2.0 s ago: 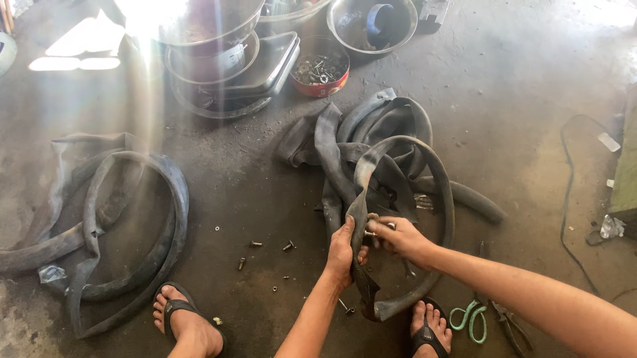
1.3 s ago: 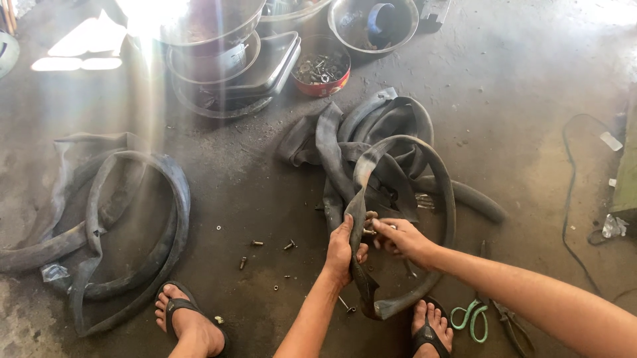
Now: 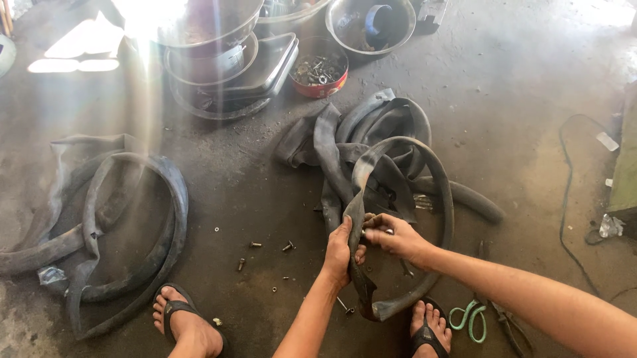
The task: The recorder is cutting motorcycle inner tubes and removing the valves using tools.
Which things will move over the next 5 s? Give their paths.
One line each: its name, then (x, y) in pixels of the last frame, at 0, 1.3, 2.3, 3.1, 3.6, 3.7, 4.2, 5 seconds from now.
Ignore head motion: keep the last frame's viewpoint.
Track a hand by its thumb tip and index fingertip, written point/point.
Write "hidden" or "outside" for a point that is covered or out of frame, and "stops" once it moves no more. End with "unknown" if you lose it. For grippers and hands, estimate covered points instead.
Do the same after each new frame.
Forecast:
small silver wrench: (399, 254) (404, 259) (401, 270) (392, 270) (394, 272) (396, 271) (400, 264) (399, 266)
right hand: (369, 236)/(369, 233) (371, 234)/(366, 232) (367, 236)/(363, 241) (370, 223)/(360, 235) (367, 235)/(358, 233) (370, 229)/(363, 233) stops

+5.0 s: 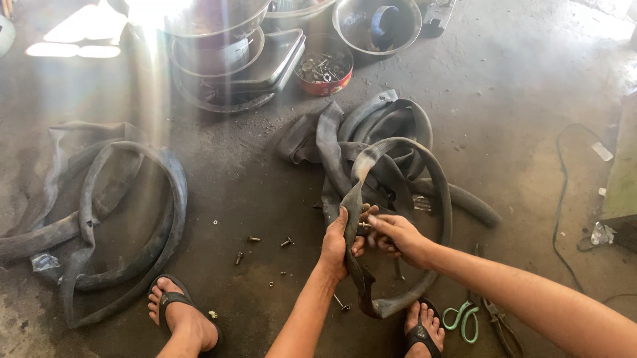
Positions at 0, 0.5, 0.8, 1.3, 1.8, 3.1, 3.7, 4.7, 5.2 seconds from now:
black rubber inner tube: (353, 198) (352, 198) (354, 200) (345, 200) (337, 197) (341, 210) (344, 211) (327, 215) (349, 221)
small silver wrench: (396, 263) (395, 265) (393, 264) (364, 264) (345, 263) hidden hidden (495, 282) (495, 282)
thin metal valve core tool: (340, 303) (340, 303) (340, 303) (340, 303) (340, 303) hidden hidden hidden (373, 276)
small valve nut: (367, 226) (369, 226) (368, 226) (369, 227) hidden (261, 215) stops
left hand: (340, 206)/(367, 207) (340, 208)/(367, 209) (342, 208)/(370, 209) (334, 211)/(358, 211) (343, 250)/(341, 256) (339, 235)/(349, 243) (339, 234)/(347, 243) (332, 231)/(339, 238) (350, 241)/(353, 250)
right hand: (370, 225)/(368, 231) (370, 225)/(364, 230) (369, 220)/(366, 231) (371, 224)/(370, 230) (322, 241)/(321, 238) (449, 345)/(453, 342) (465, 344)/(473, 342) (343, 341)/(337, 330) (387, 287)/(379, 282)

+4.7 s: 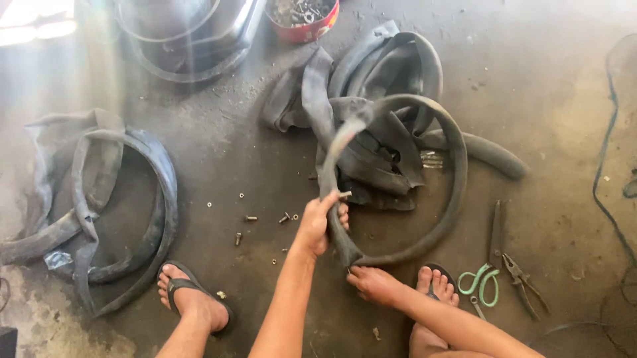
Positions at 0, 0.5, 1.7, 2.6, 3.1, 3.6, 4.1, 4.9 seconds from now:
black rubber inner tube: (327, 174) (351, 181) (362, 184) (377, 200) (371, 191) (372, 192) (378, 196) (361, 187)
thin metal valve core tool: hidden (380, 240) (382, 224) (382, 242) (380, 229) (383, 226) stops
left hand: (335, 192)/(343, 198) (352, 204)/(356, 214) (365, 210)/(369, 218) (375, 228)/(363, 235) (372, 219)/(369, 219) (375, 218)/(366, 220) (379, 223)/(371, 217) (377, 219)/(372, 213)
right hand: (359, 288)/(352, 279) (395, 251)/(387, 245) (397, 234)/(391, 230) (401, 267)/(390, 260) (389, 231)/(379, 231) (387, 234)/(392, 228) (384, 233)/(383, 232) (393, 230)/(392, 219)

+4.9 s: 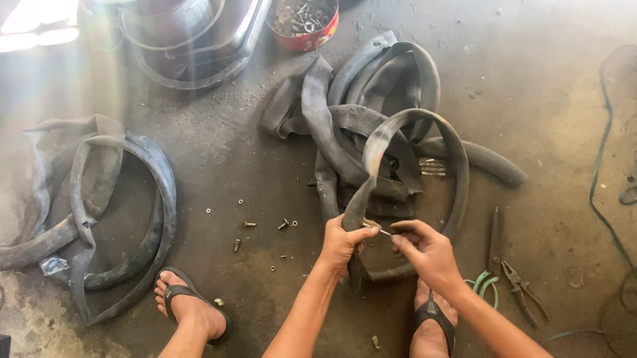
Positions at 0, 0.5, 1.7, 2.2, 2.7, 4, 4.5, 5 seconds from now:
black rubber inner tube: (361, 198) (362, 200) (367, 203) (366, 200) (366, 200) (381, 206) stops
thin metal valve core tool: (386, 233) (391, 237) stops
left hand: (377, 230)/(372, 224) (380, 236)/(375, 231) (383, 238)/(377, 236) (382, 237)/(376, 234) (383, 236)/(377, 232) (391, 233)/(380, 230) stops
right hand: (394, 241)/(392, 230) (395, 248)/(397, 245) (403, 253)/(399, 236) (398, 249)/(401, 234) stops

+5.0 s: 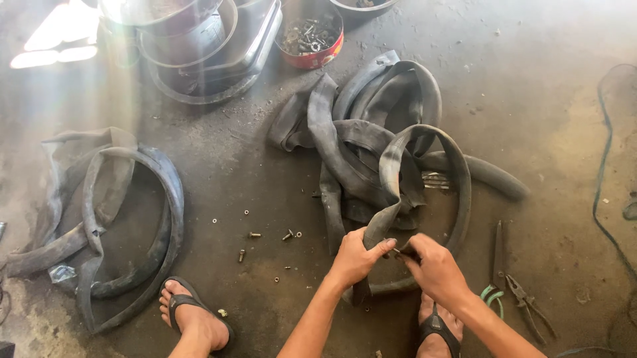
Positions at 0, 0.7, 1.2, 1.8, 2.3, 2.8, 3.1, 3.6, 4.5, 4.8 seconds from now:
black rubber inner tube: (385, 217) (386, 217) (385, 218) (385, 218) (388, 218) (389, 219) (388, 219) (367, 207) (339, 192) (337, 198)
thin metal valve core tool: (398, 251) (399, 251) (398, 252) (398, 252) (400, 252) (401, 251) (400, 252) (413, 248) (384, 251) (384, 251)
left hand: (394, 241)/(385, 241) (395, 242)/(387, 242) (394, 243)/(386, 243) (393, 243)/(386, 245) (396, 244)/(388, 247) (398, 245)/(391, 247) (396, 245)/(388, 247) (375, 232)/(372, 237) (342, 212)/(346, 215) (339, 214)/(345, 218)
right hand: (404, 257)/(406, 249) (401, 258)/(409, 248) (402, 258)/(406, 252) (402, 256)/(405, 249) (401, 257)/(409, 252) (395, 256)/(397, 248) (396, 256)/(402, 253) (409, 250)/(410, 251) (468, 292)/(480, 285) (481, 302)/(501, 302)

